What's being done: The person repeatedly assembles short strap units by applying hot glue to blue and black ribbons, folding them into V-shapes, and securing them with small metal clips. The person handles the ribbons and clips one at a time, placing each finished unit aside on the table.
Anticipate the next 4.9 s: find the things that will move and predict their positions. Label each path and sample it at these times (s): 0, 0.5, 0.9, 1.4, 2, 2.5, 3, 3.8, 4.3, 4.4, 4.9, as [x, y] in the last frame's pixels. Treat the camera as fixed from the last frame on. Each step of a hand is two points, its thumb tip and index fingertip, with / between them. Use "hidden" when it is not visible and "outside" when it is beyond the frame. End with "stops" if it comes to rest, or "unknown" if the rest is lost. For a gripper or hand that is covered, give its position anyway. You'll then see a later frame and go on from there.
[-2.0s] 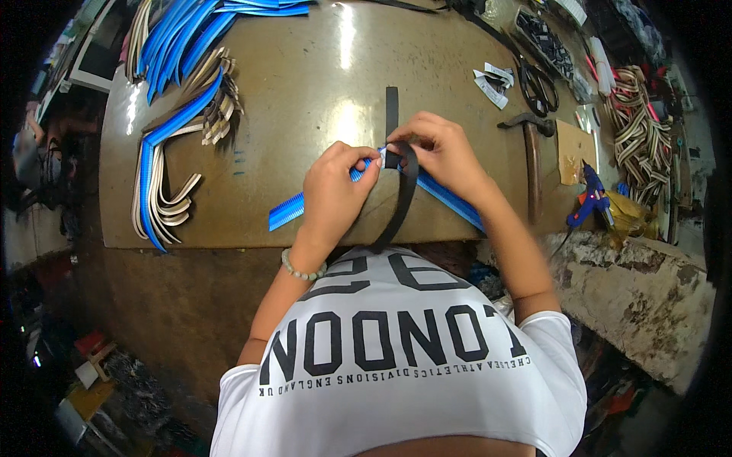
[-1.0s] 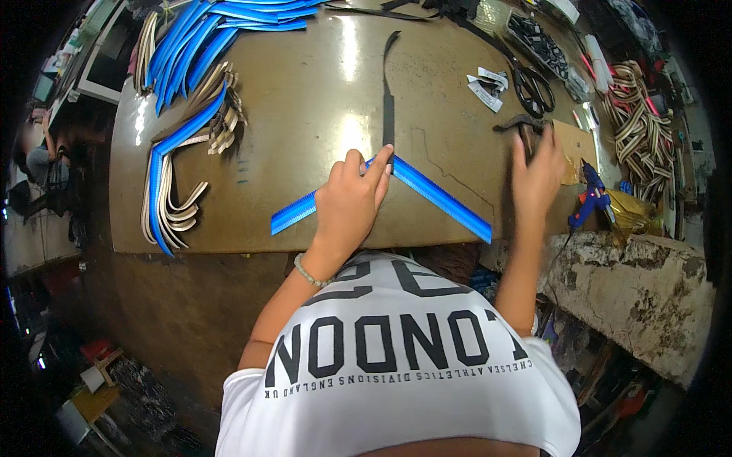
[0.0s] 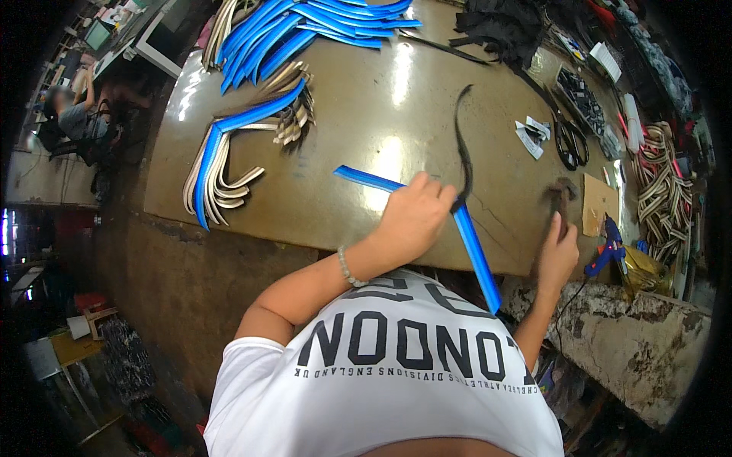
blue V-shaped ribbon: [455, 203] outside outside hidden hidden hidden hidden hidden hidden hidden hidden
black strap: [463, 152] outside hidden hidden hidden hidden hidden hidden hidden hidden hidden
blue hot glue gun: [610, 243] [610, 243] [610, 243] [610, 243] [610, 243] [613, 242] [490, 180] [570, 159] [612, 229] stops
black strap: [446, 48] [446, 48] [451, 51] [463, 157] [436, 155] stops
blue V-shaped ribbon: [218, 126] [218, 126] [218, 126] [218, 126] [218, 126] [218, 126] [218, 126] [218, 126] [214, 128] [217, 122] [471, 164]
small white printed label: hidden hidden hidden [397, 216] [389, 218] [387, 217] [388, 220] [375, 211] hidden hidden hidden
left hand: [446, 207]/[444, 195] outside [411, 48]/[410, 40] [423, 220]/[416, 220] [415, 240]/[427, 221] [416, 247]/[423, 213] [415, 248]/[424, 214] [404, 228]/[403, 195] [216, 129]/[202, 133] [212, 120]/[199, 123] [444, 170]/[430, 153]
right hand: [557, 215]/[561, 225] [553, 217]/[560, 233] [546, 220]/[556, 229] [464, 141]/[449, 143] [446, 66]/[461, 58] [605, 236]/[615, 246] [480, 194]/[499, 167] [561, 180]/[572, 167] [600, 239]/[594, 247] [590, 227]/[586, 226] [469, 174]/[471, 151]

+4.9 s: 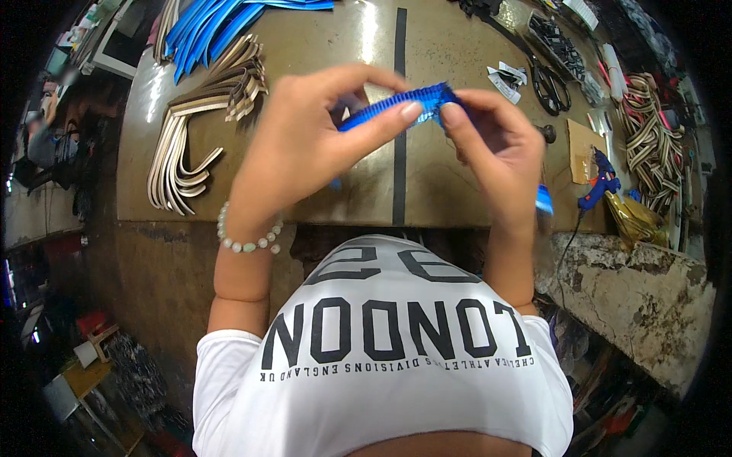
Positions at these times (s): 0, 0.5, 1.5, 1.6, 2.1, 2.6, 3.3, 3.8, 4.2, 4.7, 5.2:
blue hot glue gun: [604, 178] [604, 178] [606, 169] [610, 163] [457, 106] [453, 149] [604, 190] stops
black strap: [400, 143] [400, 143] [400, 143] [400, 143] [400, 143] [400, 143] [400, 143] [400, 143] [400, 143] [400, 143] [404, 121]
blue V-shaped ribbon: [432, 98] [399, 127] [402, 127] [400, 128] [400, 127] [399, 126] [397, 128] [393, 142] [395, 141] [398, 139] [393, 145]
small black clip: hidden hidden hidden hidden hidden hidden hidden hidden [535, 53] [395, 145] [391, 150]
left hand: [406, 115]/[389, 99] [386, 134]/[369, 134] [386, 140]/[398, 128] [386, 139]/[394, 127] [387, 135]/[386, 127] [387, 135]/[386, 126] [382, 138]/[381, 128] [379, 150]/[377, 140] [378, 149]/[377, 138] [384, 147]/[375, 149] [382, 146]/[377, 138]
right hand: [436, 117]/[436, 93] [414, 133]/[417, 125] [592, 168]/[607, 181] [597, 156]/[612, 169] [452, 121]/[471, 99] [453, 169]/[470, 137] [570, 109]/[572, 108] [527, 67]/[529, 60] [531, 59]/[529, 51] [421, 143]/[418, 127] [410, 228]/[402, 207]

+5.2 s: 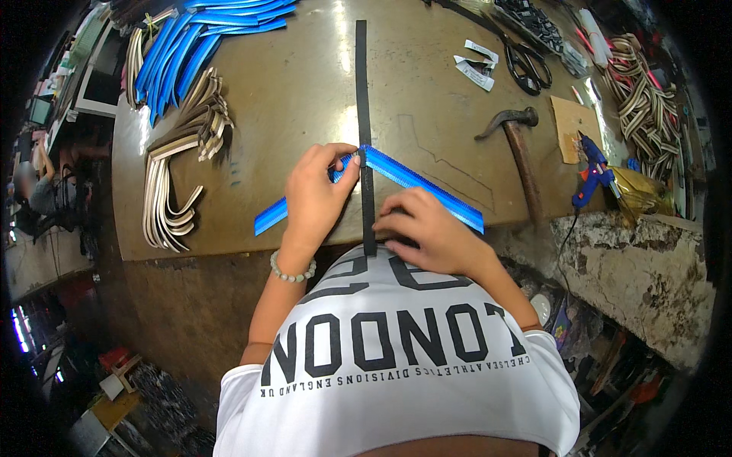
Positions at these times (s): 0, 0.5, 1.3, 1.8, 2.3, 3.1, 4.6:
claw hammer with wooden handle: [519, 150] [519, 150] [519, 150] [519, 150] [401, 165] [536, 144] [536, 144]
black strap: [365, 135] [363, 134] [361, 119] [358, 110] [358, 110] [363, 78] [375, 152]
blue V-shaped ribbon: [366, 155] [365, 153] [366, 155] [365, 157] [366, 155] [327, 118] [378, 156]
left hand: [354, 160]/[348, 152] [356, 161]/[353, 150] [368, 163]/[361, 142] [342, 164]/[341, 145] [341, 169]/[340, 164] [339, 145]/[361, 149] [368, 159]/[368, 150]
right hand: [394, 237]/[381, 219] [384, 181]/[368, 167] [373, 128]/[392, 121] [466, 154]/[475, 120] [395, 183]/[415, 182] [430, 130]/[411, 129] [392, 175]/[386, 166]

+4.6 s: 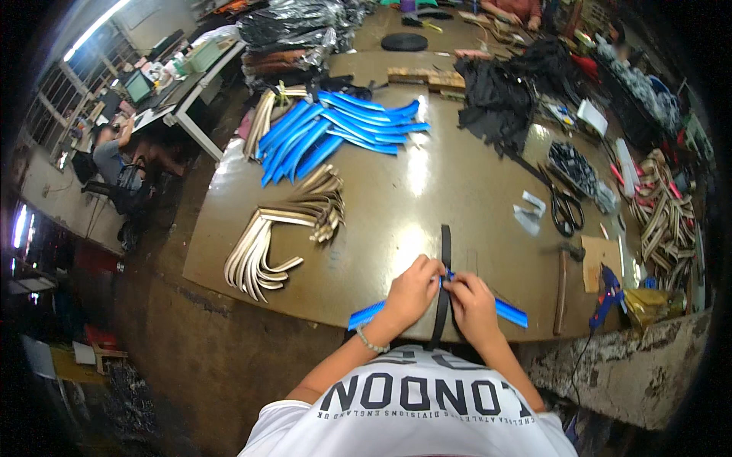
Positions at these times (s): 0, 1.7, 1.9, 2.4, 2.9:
blue hot glue gun: [610, 294] [487, 271] [489, 265] [491, 308] [607, 289]
black strap: [445, 274] [444, 290] stops
left hand: [436, 279]/[438, 272] [435, 283]/[434, 277] [435, 282]/[434, 276] [433, 283]/[434, 274] [406, 244]/[413, 220]
right hand: [451, 294]/[449, 287] [481, 277]/[492, 271] [479, 270]/[492, 263] [494, 309]/[502, 308] [571, 293]/[566, 292]

